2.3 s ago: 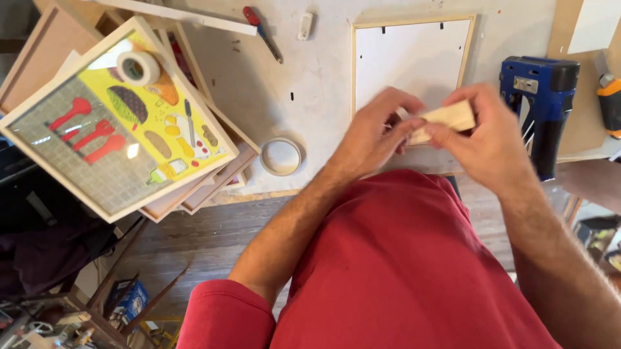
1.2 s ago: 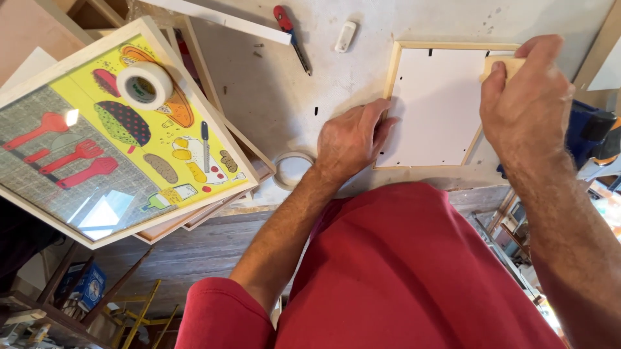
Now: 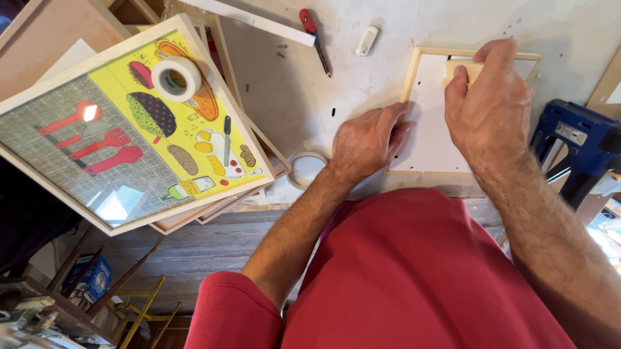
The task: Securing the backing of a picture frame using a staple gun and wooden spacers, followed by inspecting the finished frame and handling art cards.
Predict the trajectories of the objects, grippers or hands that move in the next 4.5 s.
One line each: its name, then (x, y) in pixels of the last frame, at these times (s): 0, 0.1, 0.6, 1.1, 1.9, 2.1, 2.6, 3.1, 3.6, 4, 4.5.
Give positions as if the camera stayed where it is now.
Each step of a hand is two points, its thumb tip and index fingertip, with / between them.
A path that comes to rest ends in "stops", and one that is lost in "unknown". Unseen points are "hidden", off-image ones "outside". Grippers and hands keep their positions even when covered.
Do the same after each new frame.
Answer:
small wooden block: (466, 73) (467, 73) (544, 123) (541, 102) (501, 173) (489, 166) (472, 181) (461, 176) (421, 176) (422, 175) (416, 174)
left hand: (406, 122)/(401, 109) (406, 122)/(402, 108) (402, 120)/(411, 80) (397, 121)/(393, 76) (390, 129)/(385, 87) (391, 129)/(385, 85) stops
right hand: (459, 68)/(481, 61) (464, 67)/(481, 60) (540, 109)/(561, 110) (535, 89)/(558, 89) (492, 164)/(511, 161) (477, 164)/(491, 161) (463, 182)/(477, 172) (453, 178)/(466, 170) (419, 174)/(427, 171) (422, 177)/(431, 171) (417, 172)/(427, 174)

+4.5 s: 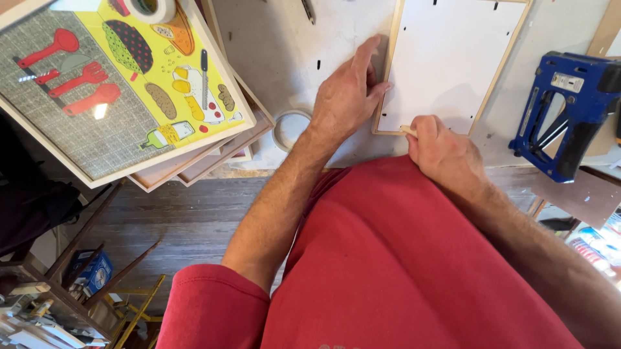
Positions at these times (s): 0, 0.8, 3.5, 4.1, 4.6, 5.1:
small wooden block: (408, 131) (391, 119) (586, 136) stops
left hand: (387, 88)/(377, 39) (387, 88)/(376, 39) (358, 194)/(341, 179) (349, 188)/(334, 173) (352, 187)/(347, 171) (358, 180)/(352, 163)
right hand: (411, 133)/(422, 134) (394, 126)/(403, 119) unknown

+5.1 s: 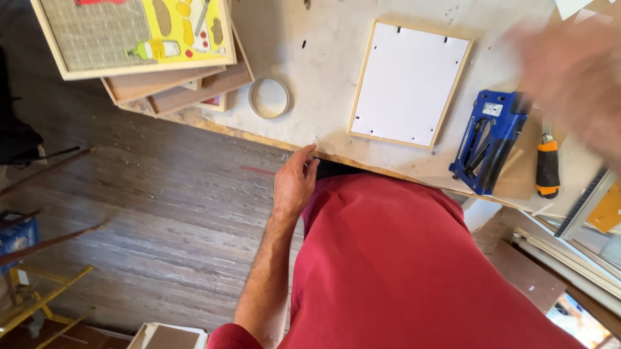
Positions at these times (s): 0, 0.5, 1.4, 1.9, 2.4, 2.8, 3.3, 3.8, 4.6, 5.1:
wooden picture frame with black-and-white PRENDELO print: (409, 85) (409, 85) (409, 93) (430, 67) (421, 72) (419, 90) (391, 131) (410, 65) (442, 43) (502, 45)
left hand: (314, 163)/(313, 145) (329, 146)/(328, 131) (362, 96)/(354, 78) (357, 97)/(350, 85) (350, 99)/(348, 79) (345, 93)/(350, 69) (370, 42)/(390, 16) (335, 111)/(336, 79) (334, 99)/(347, 63) (319, 123)/(346, 50)

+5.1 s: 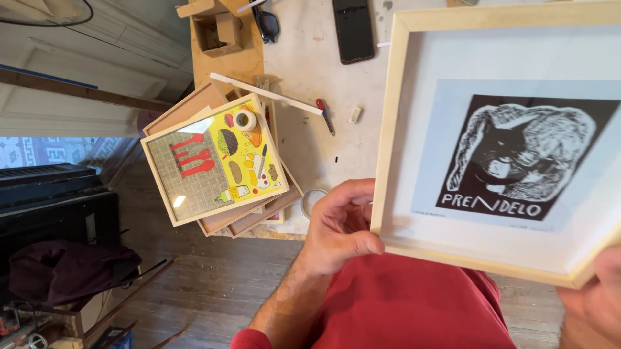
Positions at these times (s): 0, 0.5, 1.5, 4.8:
wooden picture frame with black-and-white PRENDELO print: (509, 145) (453, 141) outside hidden
left hand: (379, 249)/(385, 188) (376, 217)/(373, 176) (419, 243)/(399, 207) (411, 165)/(396, 187)
right hand: (559, 244)/(592, 249) (541, 220)/(551, 225) outside outside

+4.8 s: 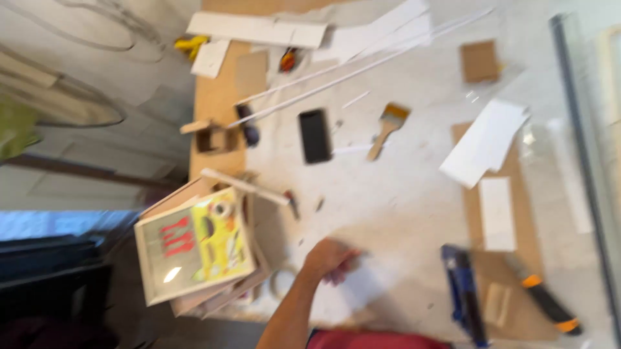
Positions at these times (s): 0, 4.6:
small flat brown cardboard box: (479, 61) (352, 305)
left hand: (357, 249)/(346, 269) outside/(343, 331)
right hand: (588, 151)/(602, 138) (352, 314)/(352, 315)

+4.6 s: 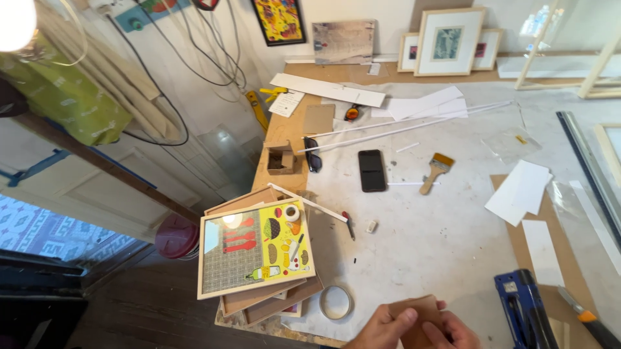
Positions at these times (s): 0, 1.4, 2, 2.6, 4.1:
small flat brown cardboard box: (417, 320) (404, 289) (388, 239) (423, 272) (413, 197)
left hand: (415, 310)/(442, 307) (415, 273)/(426, 271) (377, 210)/(390, 211) (443, 273)/(440, 247) (407, 289)/(408, 288)
right hand: (425, 323)/(422, 327) (425, 319)/(423, 325) (443, 283)/(438, 278) (431, 278)/(419, 271) (441, 327)/(441, 322)

